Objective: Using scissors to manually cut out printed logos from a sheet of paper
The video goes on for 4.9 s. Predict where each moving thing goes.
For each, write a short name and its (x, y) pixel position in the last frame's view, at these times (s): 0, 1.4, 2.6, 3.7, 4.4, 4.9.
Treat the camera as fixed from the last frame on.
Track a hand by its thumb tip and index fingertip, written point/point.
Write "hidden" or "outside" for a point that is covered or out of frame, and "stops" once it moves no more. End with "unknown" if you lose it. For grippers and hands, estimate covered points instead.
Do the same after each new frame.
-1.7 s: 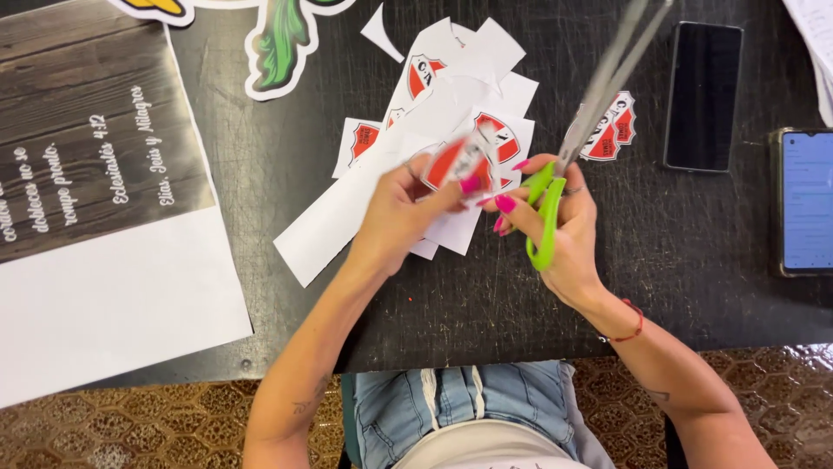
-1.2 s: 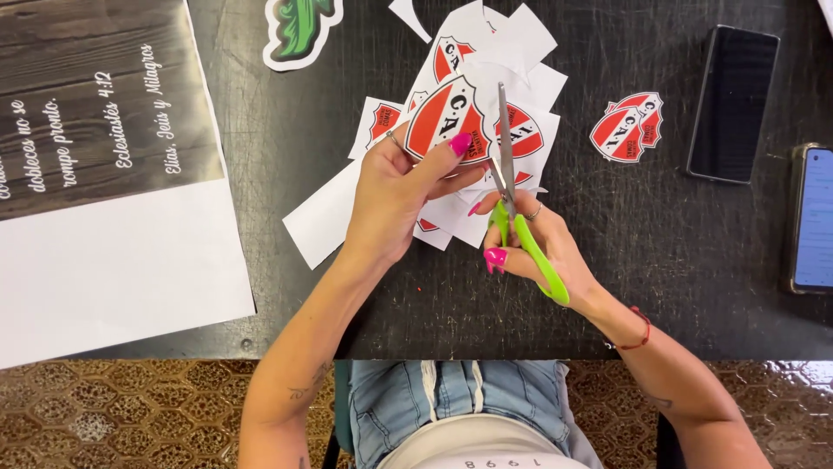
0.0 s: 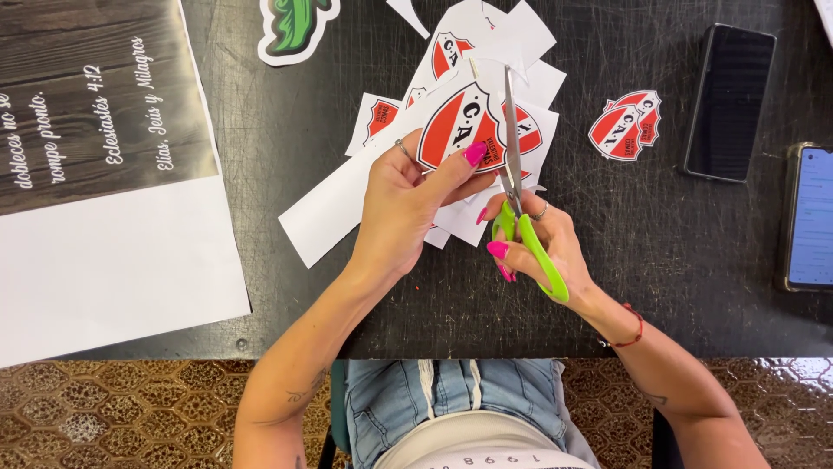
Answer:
green-handled scissors: (515, 205) (521, 199) (496, 217) (496, 217) (503, 217) (510, 213)
red and white shield paper logo: (463, 130) (474, 143) (437, 161) (439, 161) (447, 155) (459, 150)
left hand: (481, 152)/(475, 125) (495, 165)/(491, 143) (455, 185)/(457, 166) (456, 189)/(462, 164) (464, 181)/(470, 163) (479, 177)/(479, 157)
right hand: (496, 246)/(487, 218) (491, 240)/(485, 221) (484, 269)/(476, 238) (483, 269)/(475, 242) (485, 265)/(476, 242) (490, 260)/(479, 242)

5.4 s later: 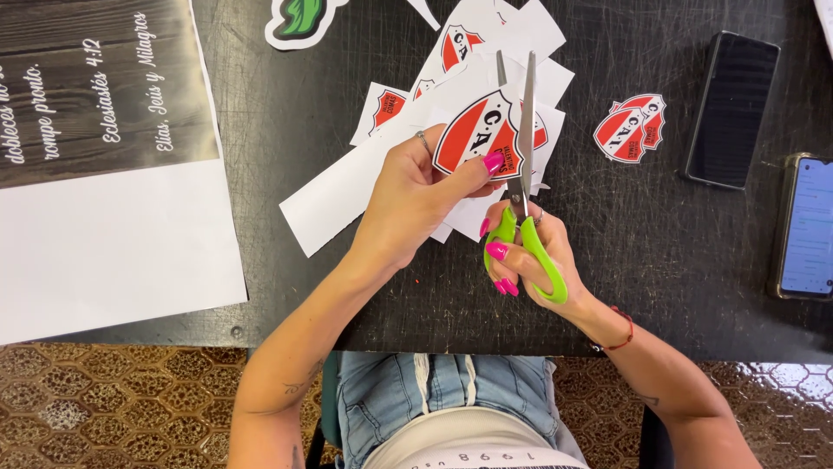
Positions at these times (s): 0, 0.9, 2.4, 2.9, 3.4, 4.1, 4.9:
red and white shield paper logo: (482, 138) (489, 144) (483, 141) (482, 142) (490, 148) (501, 152) (509, 158)
left hand: (502, 165)/(500, 146) (508, 168)/(505, 154) (491, 147)/(484, 137) (483, 149)/(476, 142) (491, 153)/(487, 146) (507, 159)/(500, 154) (521, 172)/(512, 170)

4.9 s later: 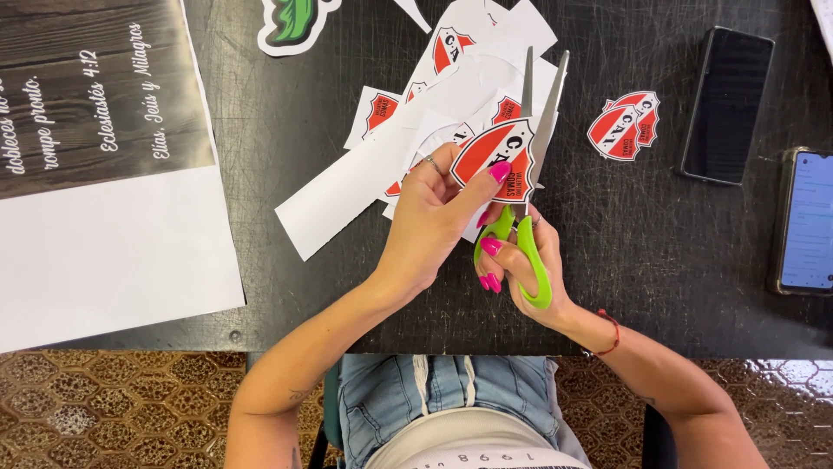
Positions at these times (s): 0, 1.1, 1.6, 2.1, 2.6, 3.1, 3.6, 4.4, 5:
red and white shield paper logo: (496, 160) (511, 172) (466, 144) (475, 151) (478, 152) (479, 151) (480, 162) (491, 167) (500, 171)
left hand: (508, 173)/(499, 172) (522, 193)/(524, 178) (464, 138)/(460, 133) (473, 156)/(461, 159) (481, 152)/(469, 153) (483, 155)/(473, 129) (478, 150)/(474, 141) (475, 162)/(469, 164) (498, 170)/(494, 176)

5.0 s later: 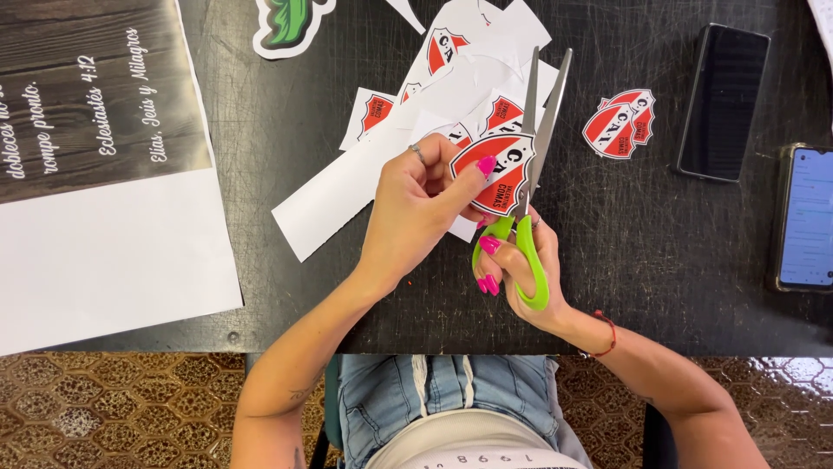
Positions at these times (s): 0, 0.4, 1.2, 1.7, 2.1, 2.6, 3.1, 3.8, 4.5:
green-handled scissors: (521, 205) (524, 202) (609, 189) (580, 189) (520, 186) (515, 200) (516, 198) (520, 206) (518, 213)
red and white shield paper logo: (496, 171) (499, 168) (602, 89) stops
red and white shield paper logo: hidden hidden hidden (495, 83) (466, 106) (473, 139) (474, 152) (476, 146) (468, 148)
left hand: (490, 169)/(485, 174) (497, 171)/(490, 182) (534, 107)/(493, 56) (498, 86)/(461, 107) (444, 117)/(441, 126) (455, 148)/(447, 159) (456, 166)/(453, 169) (452, 162)/(454, 144) (449, 161)/(438, 121)
right hand: (489, 240)/(484, 223) (486, 231)/(482, 216) (561, 212)/(561, 182) (532, 217)/(545, 179) (492, 233)/(486, 194) (488, 246)/(482, 217) (485, 246)/(486, 209) (486, 247)/(487, 225) (485, 250)/(488, 234)

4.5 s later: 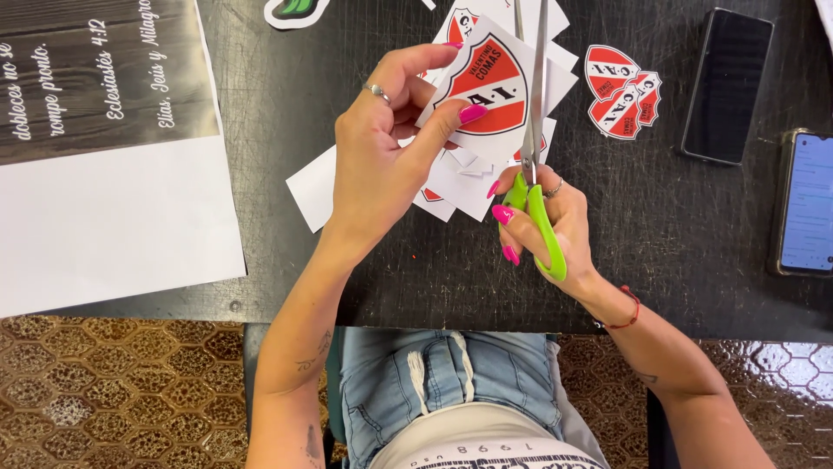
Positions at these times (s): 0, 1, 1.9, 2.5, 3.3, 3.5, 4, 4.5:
green-handled scissors: (530, 172) (529, 174) (520, 180) (516, 186) (511, 186) stops
red and white shield paper logo: (485, 89) (484, 82) (471, 82) (460, 83) (454, 83) (451, 85) (453, 102) (452, 100)
left hand: (466, 103)/(456, 61) (460, 97)/(443, 48) (449, 87)/(423, 34) (440, 78)/(408, 25) (431, 73)/(402, 26) (427, 72)/(398, 24) (434, 89)/(406, 39) (430, 86)/(410, 34)
right hand: (495, 209)/(498, 195) (496, 212)/(498, 202) (493, 218)/(496, 211) (489, 222)/(493, 215) (487, 224)/(489, 220) (486, 225)/(487, 220) (483, 225)/(485, 217) (480, 218)/(481, 214)

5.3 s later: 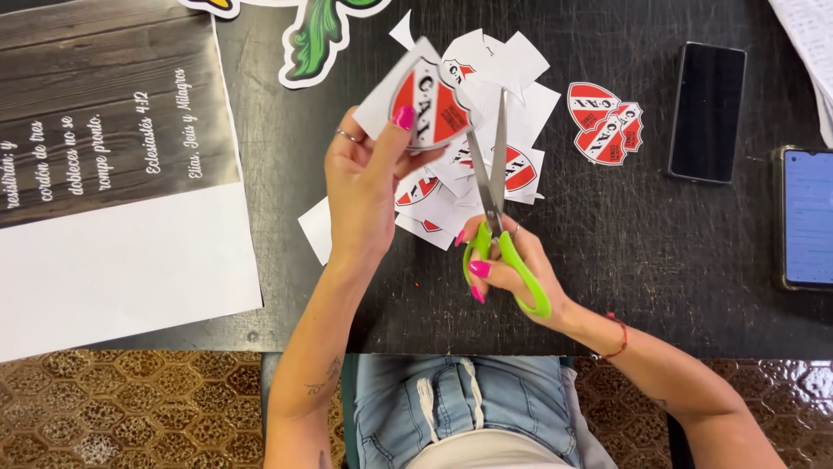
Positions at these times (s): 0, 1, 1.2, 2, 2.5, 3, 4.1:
green-handled scissors: (495, 220) (505, 212) (505, 212) (513, 211) (519, 207) (526, 200) (487, 220)
red and white shield paper logo: (427, 107) (451, 138) (450, 139) (467, 139) (477, 139) (489, 142) (432, 149)
left hand: (408, 112)/(403, 109) (432, 145)/(418, 148) (428, 143)/(418, 148) (443, 153)/(433, 147) (453, 153)/(458, 122) (467, 161)/(472, 126) (416, 155)/(417, 155)
right hand: (472, 265)/(460, 239) (480, 258)/(480, 233) (482, 259)/(480, 234) (486, 251)/(483, 233) (489, 244)/(488, 232) (491, 235)/(491, 225) (466, 261)/(465, 236)

